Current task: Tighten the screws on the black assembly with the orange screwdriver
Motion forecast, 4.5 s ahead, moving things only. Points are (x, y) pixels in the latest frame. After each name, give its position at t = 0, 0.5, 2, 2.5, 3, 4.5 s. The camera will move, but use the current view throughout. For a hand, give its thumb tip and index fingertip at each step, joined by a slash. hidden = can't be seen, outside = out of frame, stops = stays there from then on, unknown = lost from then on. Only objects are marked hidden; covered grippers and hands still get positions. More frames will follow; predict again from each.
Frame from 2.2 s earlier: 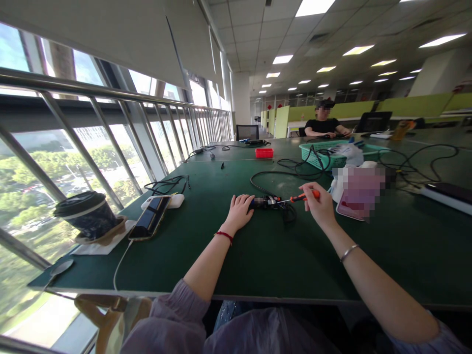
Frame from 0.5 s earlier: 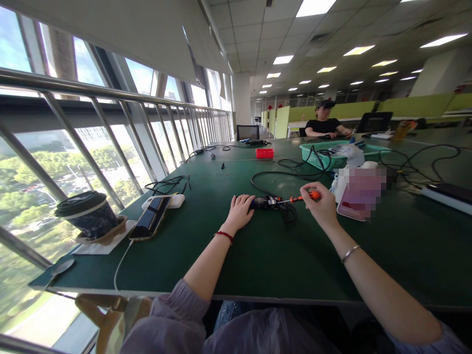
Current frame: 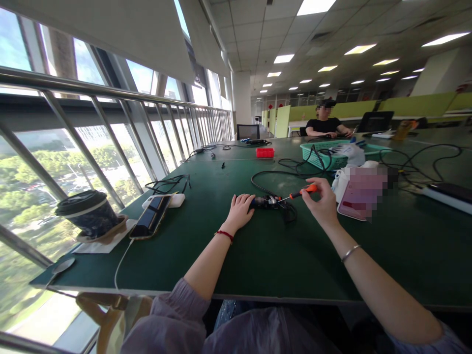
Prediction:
orange screwdriver: (301, 192) (301, 191) (301, 192) (301, 195) (291, 200) (280, 211)
black assembly with cord: (266, 203) (266, 203) (266, 203) (266, 203) (256, 200) (185, 196)
left hand: (253, 209)/(255, 196) (253, 209)/(255, 196) (252, 208)/(255, 197) (253, 205)/(254, 198) (243, 202)/(243, 198) (181, 204)/(177, 197)
right hand: (302, 191)/(306, 184) (303, 191)/(306, 184) (301, 191)/(305, 183) (301, 192)/(303, 185) (290, 198)/(290, 196) (281, 216)/(276, 211)

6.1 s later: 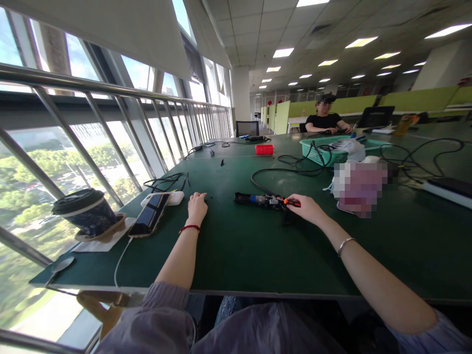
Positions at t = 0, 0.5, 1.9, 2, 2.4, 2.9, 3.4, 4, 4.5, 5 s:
orange screwdriver: (287, 202) (287, 201) (279, 207) stops
left hand: (201, 202)/(206, 194) (205, 202)/(214, 193) (245, 211)/(248, 211) (244, 211)/(248, 211) (252, 203)/(255, 204) (255, 201)/(256, 202) (249, 202)/(252, 202) (251, 210)/(250, 208) (252, 210)/(250, 210) (252, 204)/(255, 203)
right hand: (287, 206)/(285, 203) (288, 206)/(285, 203) (275, 211)/(274, 213) (275, 211)/(273, 213) (275, 210)/(275, 214) stops

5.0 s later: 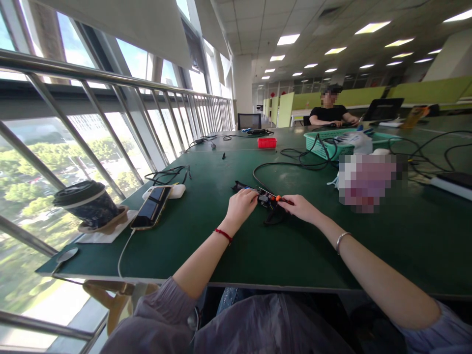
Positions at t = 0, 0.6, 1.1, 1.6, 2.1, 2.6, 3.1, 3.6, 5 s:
orange screwdriver: (282, 200) (282, 196) (290, 183) (293, 189) (291, 190) (285, 183) (285, 187) (283, 183) (280, 186)
left hand: (255, 198)/(258, 197) (264, 203)/(267, 202) (258, 202)/(262, 187) (256, 200)/(257, 189) (256, 200)/(257, 189) (256, 200)/(258, 189) (249, 197)/(254, 187) (240, 192)/(244, 190) (240, 198)/(243, 192)
right hand: (278, 203)/(281, 210) (280, 200)/(282, 201) (293, 190)/(291, 183) (294, 183)/(295, 188) (291, 185)/(292, 189) (283, 174)/(288, 181) (284, 181)/(288, 184) (282, 184)/(287, 173) (279, 186)/(285, 177)

